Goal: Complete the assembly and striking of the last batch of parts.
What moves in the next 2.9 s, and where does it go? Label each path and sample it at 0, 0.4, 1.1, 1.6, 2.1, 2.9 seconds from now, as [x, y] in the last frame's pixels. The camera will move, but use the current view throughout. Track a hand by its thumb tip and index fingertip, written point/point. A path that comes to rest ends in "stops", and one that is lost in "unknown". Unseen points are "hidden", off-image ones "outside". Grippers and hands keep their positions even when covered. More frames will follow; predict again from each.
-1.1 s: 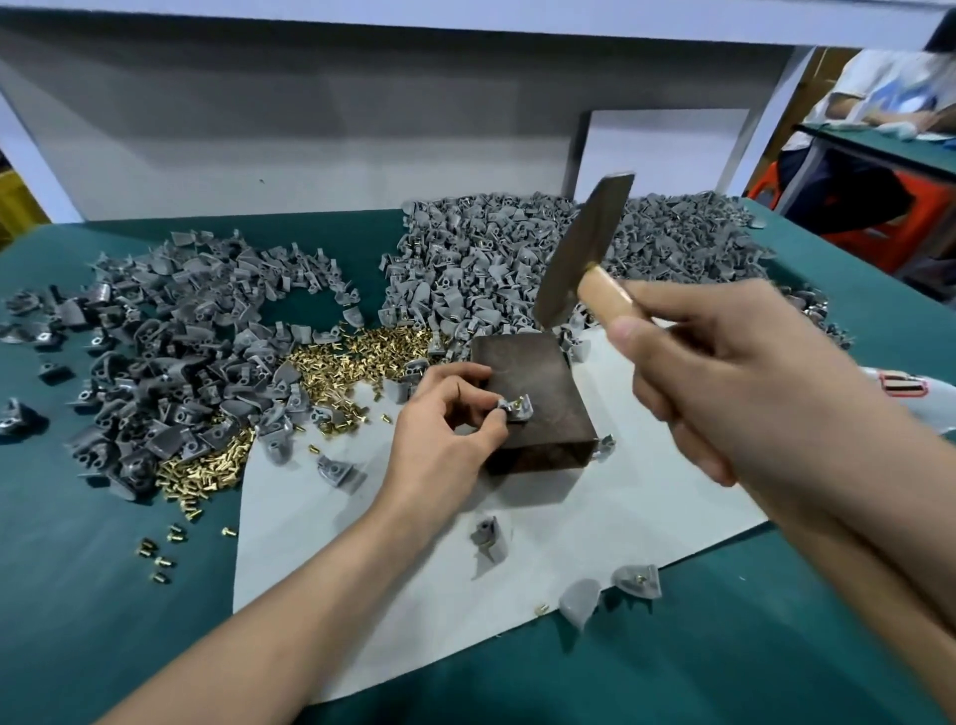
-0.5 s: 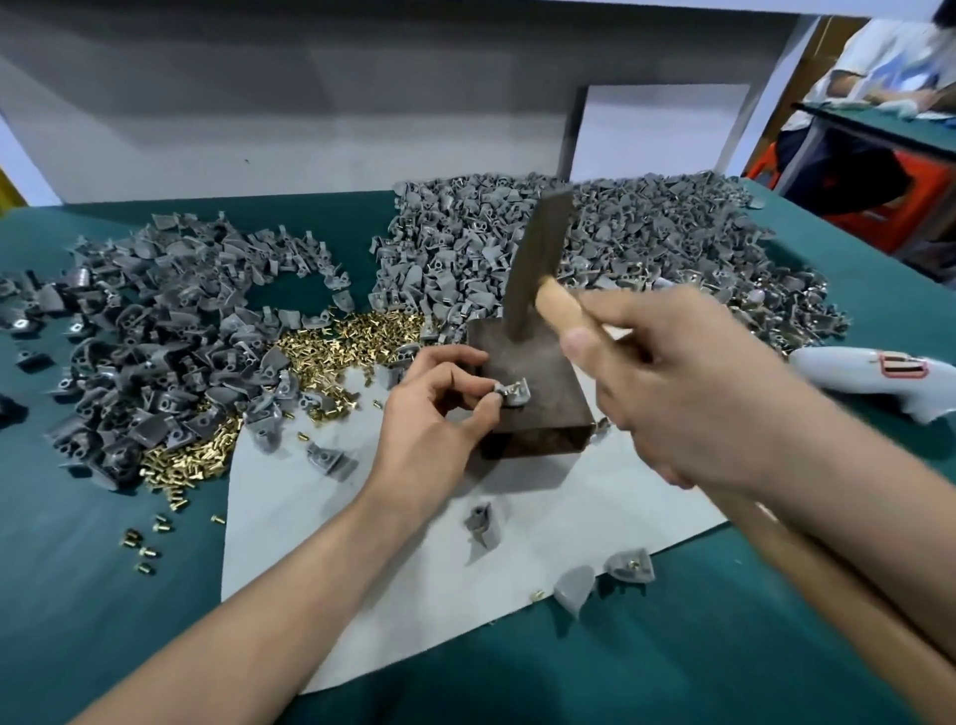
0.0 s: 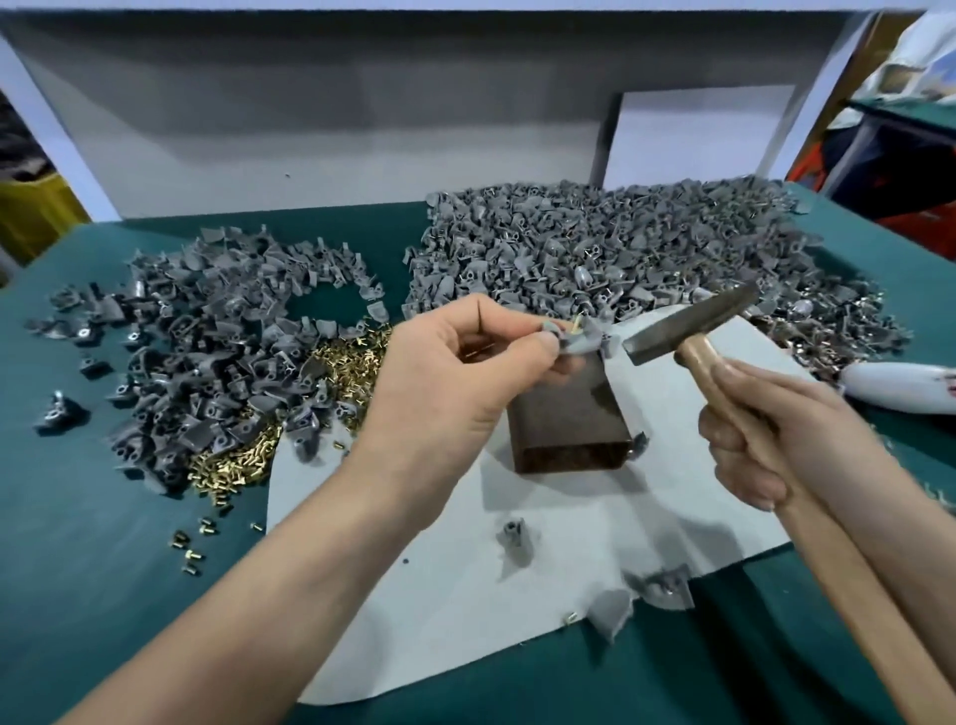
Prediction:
wooden-handled hammer: [708, 374] [698, 393] [630, 352] [601, 383] [639, 374] [694, 378]
gray plastic part with brass rivet: [577, 338] [602, 349] [560, 409] [562, 407] [563, 404] [552, 380]
left hand: [557, 346]/[563, 345] [584, 359]/[597, 358] [548, 418]/[542, 418] [548, 416]/[542, 423] [552, 416]/[546, 421] [535, 388]/[537, 388]
right hand: [708, 367]/[678, 398] [694, 390]/[681, 422] [636, 357]/[606, 364] [597, 400]/[584, 421] [612, 392]/[583, 378] [705, 368]/[678, 378]

